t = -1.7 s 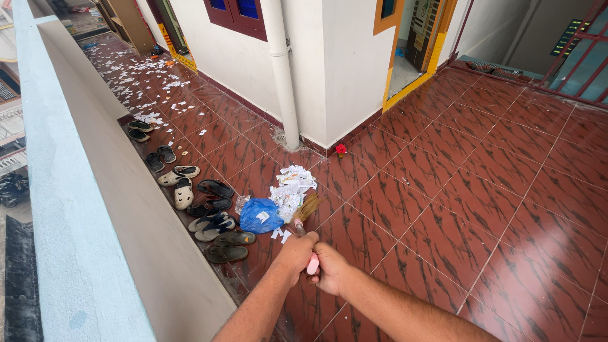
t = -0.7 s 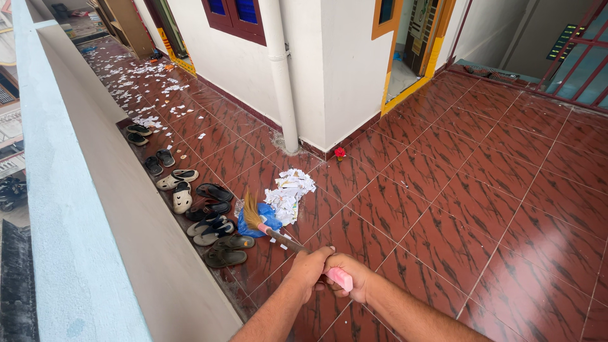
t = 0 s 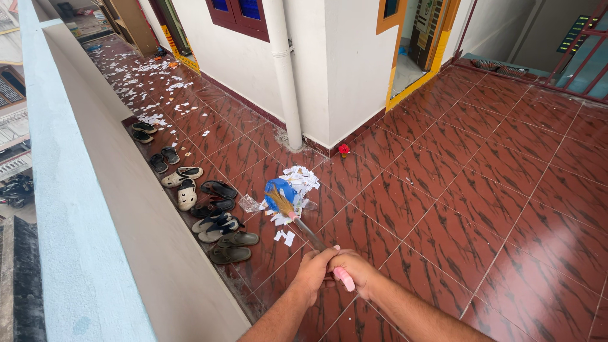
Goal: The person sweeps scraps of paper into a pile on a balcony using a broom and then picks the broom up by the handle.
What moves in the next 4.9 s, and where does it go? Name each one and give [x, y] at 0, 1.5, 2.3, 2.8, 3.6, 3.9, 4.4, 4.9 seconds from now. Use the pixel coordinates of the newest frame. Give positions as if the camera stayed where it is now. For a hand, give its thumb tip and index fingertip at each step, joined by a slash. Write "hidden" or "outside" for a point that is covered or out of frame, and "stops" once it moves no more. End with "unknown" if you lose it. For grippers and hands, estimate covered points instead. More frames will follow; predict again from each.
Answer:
grass broom with pink handle: [306, 232] [319, 231] [323, 242] [321, 234] [316, 217] [316, 217] [304, 214] [303, 216]
blue plastic bag: [279, 194] [286, 180] [286, 180] [286, 180] [285, 173] [283, 174] [284, 169] [289, 174]
left hand: [335, 247]/[336, 258] [353, 240]/[359, 255] [335, 239]/[357, 262] [331, 237]/[355, 256] [319, 230]/[342, 242] [319, 230]/[340, 240] [313, 233]/[329, 242] [305, 237]/[318, 245]
right hand: [331, 265]/[331, 266] [355, 257]/[353, 258] [349, 270]/[354, 272] [345, 266]/[346, 269] [333, 252]/[333, 254] [335, 249]/[334, 253] [346, 252]/[346, 255] [333, 257]/[329, 254]

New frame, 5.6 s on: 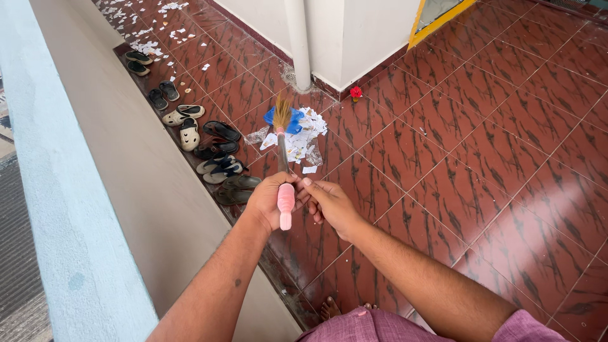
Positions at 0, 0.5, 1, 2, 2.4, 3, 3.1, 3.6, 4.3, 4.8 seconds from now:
grass broom with pink handle: [282, 154] [277, 138] [314, 167] [275, 161] [250, 141] [264, 152] [265, 151] [265, 144] [284, 140] [306, 150]
pile of white paper scraps: [300, 136] [300, 136] [300, 136] [300, 136] [300, 136] [300, 136] [300, 136] [293, 127] [280, 130] [277, 126]
left hand: [292, 177]/[294, 180] [270, 162]/[272, 164] [285, 173]/[284, 176] [233, 132]/[247, 149] [215, 113]/[247, 130] [245, 136]/[251, 142] [251, 141]/[256, 144] [266, 148]/[267, 146] [293, 169]/[288, 171] [288, 158]/[287, 161]
right hand: [309, 181]/[302, 200] [288, 145]/[282, 174] [290, 165]/[291, 177] [261, 142]/[257, 165] [253, 128]/[245, 144] [259, 142]/[252, 152] [260, 143]/[253, 151] [266, 145]/[263, 149] [279, 156]/[284, 155] [290, 153]/[292, 160]

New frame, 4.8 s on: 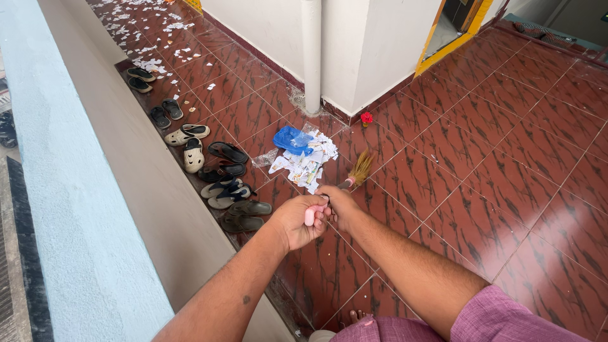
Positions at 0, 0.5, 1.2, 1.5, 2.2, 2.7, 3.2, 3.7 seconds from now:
grass broom with pink handle: [340, 188] [325, 189] [311, 170] [311, 169] [306, 185] [316, 172] [320, 187] [315, 191]
pile of white paper scraps: [306, 161] [304, 163] [295, 160] [294, 158] [294, 153] [300, 146] stops
left hand: [324, 198]/[323, 202] [318, 203]/[316, 208] [326, 209]/[324, 210] [318, 205]/[316, 206] [317, 206]/[315, 210] [307, 187]/[307, 205] [286, 150]/[299, 166] [268, 149]/[282, 181]
right hand: [319, 190]/[321, 197] [305, 197]/[315, 203] [308, 199]/[309, 198] [302, 190]/[301, 192] [300, 194]/[302, 201] [300, 181]/[299, 190] [305, 164]/[290, 181] [302, 160]/[281, 189]

